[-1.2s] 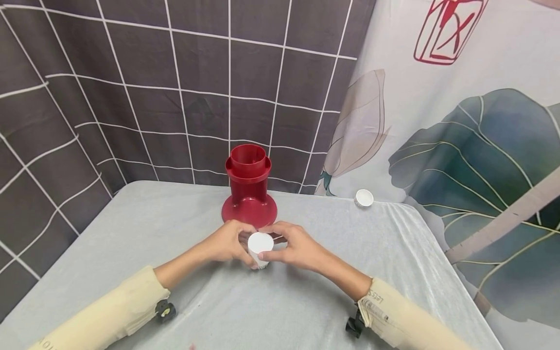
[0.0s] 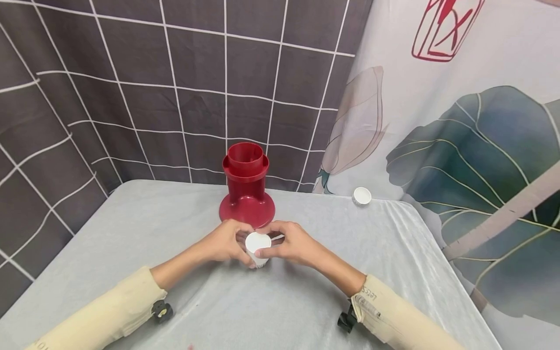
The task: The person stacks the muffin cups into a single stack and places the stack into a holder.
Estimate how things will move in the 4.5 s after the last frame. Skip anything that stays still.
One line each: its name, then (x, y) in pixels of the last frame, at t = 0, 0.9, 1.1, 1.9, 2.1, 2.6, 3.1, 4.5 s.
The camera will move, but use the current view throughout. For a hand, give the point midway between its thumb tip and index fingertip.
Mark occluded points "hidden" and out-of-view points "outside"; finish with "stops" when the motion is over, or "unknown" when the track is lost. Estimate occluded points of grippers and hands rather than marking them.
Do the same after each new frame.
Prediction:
right hand: (260, 247) (260, 242) (269, 232) (319, 197) (329, 195) (350, 191) (367, 191) (357, 196)

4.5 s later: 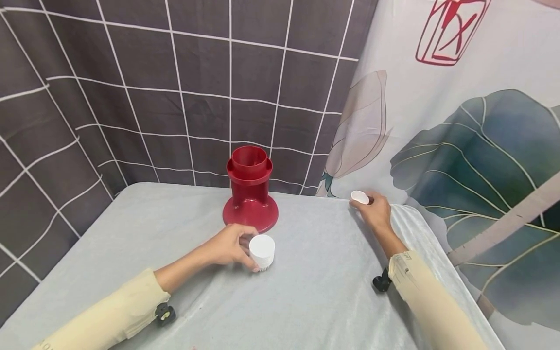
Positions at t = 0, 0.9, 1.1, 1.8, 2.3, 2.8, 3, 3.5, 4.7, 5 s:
white paper muffin cup: (360, 198) (321, 204) (313, 205) (275, 227) (265, 237) (262, 245) stops
right hand: (361, 200) (323, 203) (314, 205) (276, 228) (265, 239) (263, 247) stops

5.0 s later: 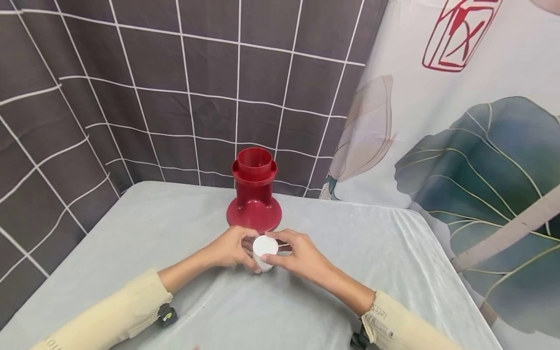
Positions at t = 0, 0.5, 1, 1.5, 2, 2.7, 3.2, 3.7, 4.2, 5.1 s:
stack of white muffin cups: (265, 255) (265, 253) (264, 252) (263, 241) (263, 218) (263, 186) (263, 159) (260, 138) (255, 144) (255, 156)
white paper muffin cup: (265, 247) (265, 246) (264, 245) (263, 231) (263, 206) (263, 175) (263, 146) (261, 126) (256, 132) (255, 151)
left hand: (265, 260) (266, 261) (265, 257) (262, 243) (262, 218) (261, 180) (260, 153) (257, 127) (253, 132) (253, 152)
right hand: (266, 248) (267, 250) (268, 253) (269, 239) (271, 215) (272, 181) (271, 150) (269, 126) (263, 132) (262, 151)

